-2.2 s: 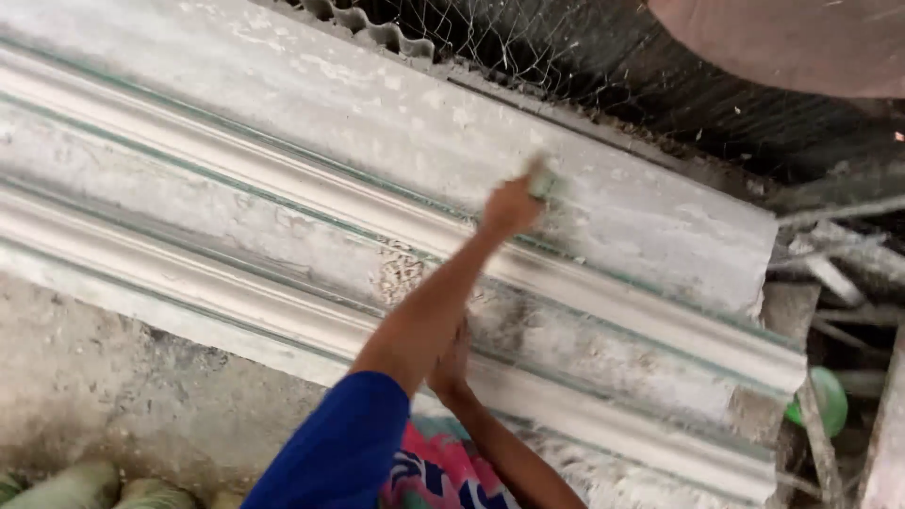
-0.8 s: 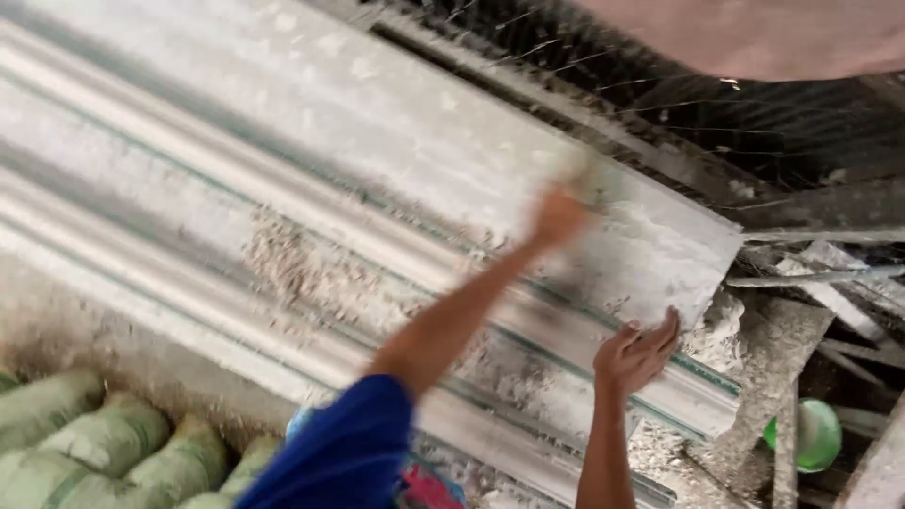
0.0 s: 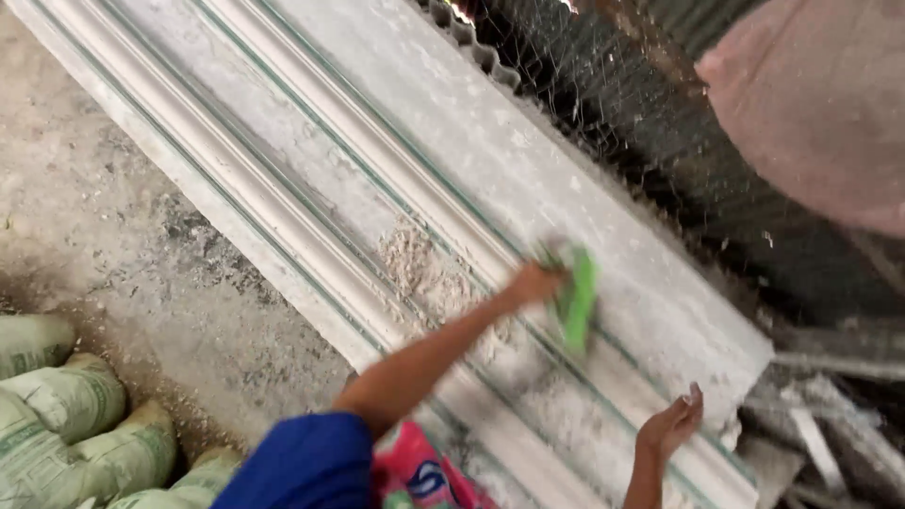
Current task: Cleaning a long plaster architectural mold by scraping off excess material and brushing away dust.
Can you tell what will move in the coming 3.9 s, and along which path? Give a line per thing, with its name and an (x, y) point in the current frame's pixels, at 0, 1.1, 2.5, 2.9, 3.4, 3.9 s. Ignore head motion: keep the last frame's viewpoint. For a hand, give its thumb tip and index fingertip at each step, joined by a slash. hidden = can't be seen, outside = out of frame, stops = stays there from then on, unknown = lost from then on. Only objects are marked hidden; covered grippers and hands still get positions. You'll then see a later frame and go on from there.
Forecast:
green hand brush: (573, 294) (489, 311) (306, 196) (424, 422) (476, 482) outside
left hand: (557, 269)/(563, 262) (479, 292)/(491, 270) (298, 229)/(291, 209) (410, 447)/(425, 424) (428, 480)/(449, 464) outside
right hand: (687, 395)/(695, 380) (549, 397)/(574, 381) outside/(495, 490) (481, 498)/(478, 479) outside outside

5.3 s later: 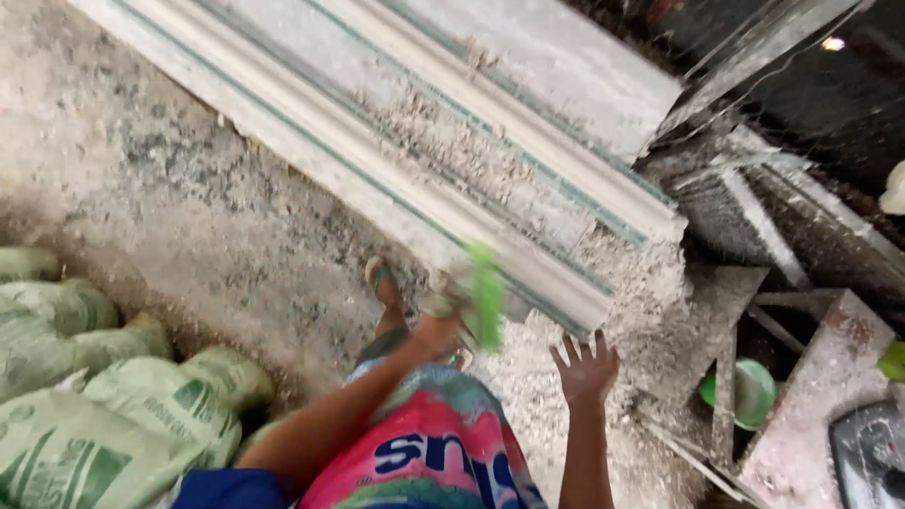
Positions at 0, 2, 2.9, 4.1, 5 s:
green hand brush: (478, 297) (514, 206) (427, 127) (550, 254) (632, 290)
left hand: (437, 287)/(434, 272) (498, 178)/(502, 159) (416, 159)/(420, 141) (530, 231)/(527, 224) (631, 270)/(629, 244)
right hand: (615, 347)/(602, 333) (645, 283)/(646, 282) (624, 259)/(622, 254) (643, 292)/(626, 285) (658, 305)/(643, 300)

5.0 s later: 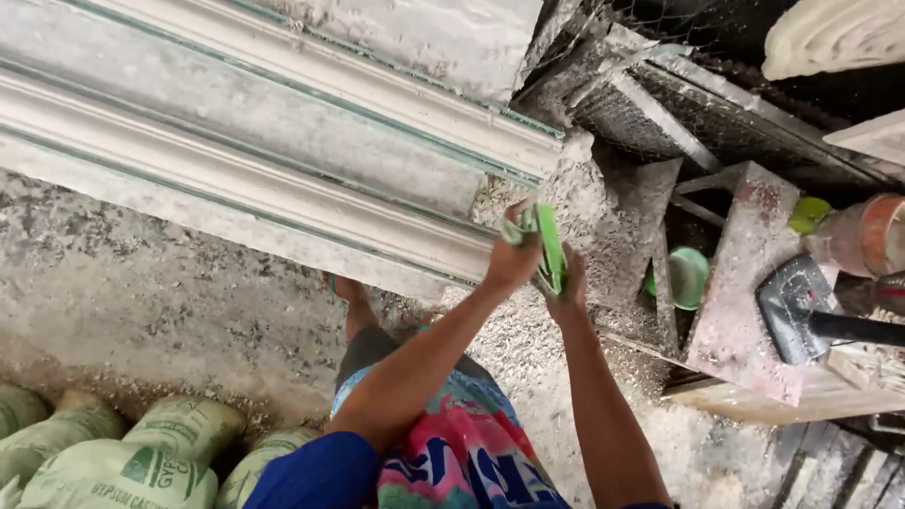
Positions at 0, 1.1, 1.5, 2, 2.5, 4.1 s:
green hand brush: (544, 247) (495, 309) (491, 305) (108, 9) (412, 90) (502, 145)
left hand: (538, 228)/(531, 200) (473, 319)/(449, 284) (462, 323)/(464, 301) (63, 9)/outside (376, 91)/(379, 72) (461, 152)/(468, 153)
right hand: (578, 249)/(566, 244) (562, 301)/(553, 292) (572, 285)/(576, 271) (558, 192)/(575, 185) (533, 110)/(556, 112) (582, 108)/(575, 103)

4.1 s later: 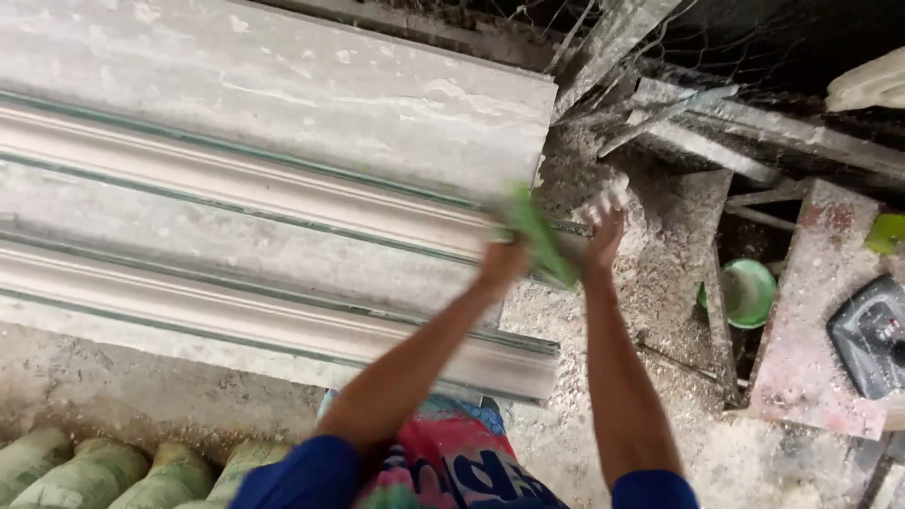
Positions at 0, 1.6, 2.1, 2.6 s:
green hand brush: (534, 236) (589, 352) (595, 304) (608, 222)
left hand: (492, 246)/(499, 249) (588, 347)/(568, 301) (580, 298)/(579, 282) (606, 203)/(600, 187)
right hand: (619, 210)/(610, 195) (643, 291)/(631, 270) (670, 341)/(656, 318) (678, 387)/(682, 353)

